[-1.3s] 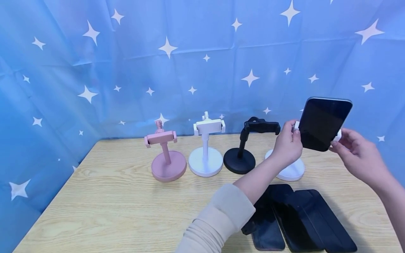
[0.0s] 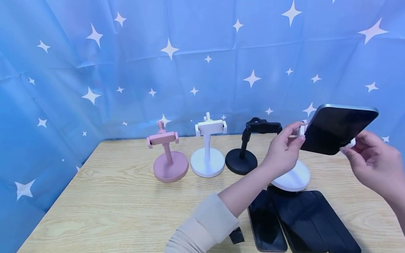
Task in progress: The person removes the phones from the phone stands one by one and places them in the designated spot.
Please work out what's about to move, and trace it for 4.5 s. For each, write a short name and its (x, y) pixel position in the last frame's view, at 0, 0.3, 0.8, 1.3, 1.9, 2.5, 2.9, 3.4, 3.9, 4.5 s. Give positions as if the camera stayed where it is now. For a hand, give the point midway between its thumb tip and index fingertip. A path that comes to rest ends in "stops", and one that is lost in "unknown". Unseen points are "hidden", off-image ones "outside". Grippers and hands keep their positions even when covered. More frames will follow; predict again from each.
black smartphone with light blue edges: (337, 129) (324, 135) (288, 145) (256, 162) (252, 167) (253, 166) (253, 166) (252, 165) (248, 167) (246, 161)
white phone stand with round base: (301, 155) (287, 162) (252, 174) (225, 184) (219, 185) stops
left hand: (310, 131) (297, 138) (263, 154) (235, 158) (232, 151) (230, 170) (232, 174) (232, 173) (243, 168) (239, 174)
right hand: (349, 141) (337, 147) (302, 159) (269, 169) (263, 178) (263, 174) (263, 174) (261, 170) unknown

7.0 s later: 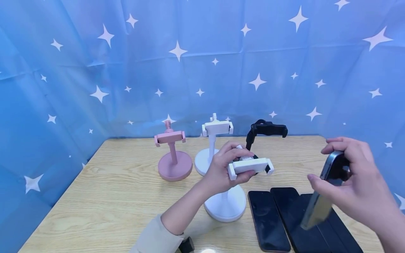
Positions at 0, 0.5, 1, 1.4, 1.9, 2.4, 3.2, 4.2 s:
black smartphone with light blue edges: (324, 190) (360, 225) (370, 227) (370, 229) (370, 231) (368, 229) (364, 226) (359, 226)
white phone stand with round base: (228, 184) (244, 172) (274, 168) (292, 162) (299, 153) (300, 149) (295, 149) (295, 149)
left hand: (258, 165) (280, 152) (321, 148) (343, 141) (340, 133) (340, 130) (332, 128) (332, 129)
right hand: (322, 168) (333, 199) (348, 205) unknown

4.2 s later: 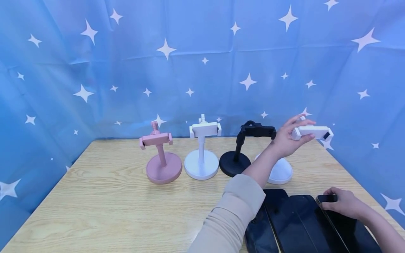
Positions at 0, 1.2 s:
black smartphone with light blue edges: (347, 226) (338, 224)

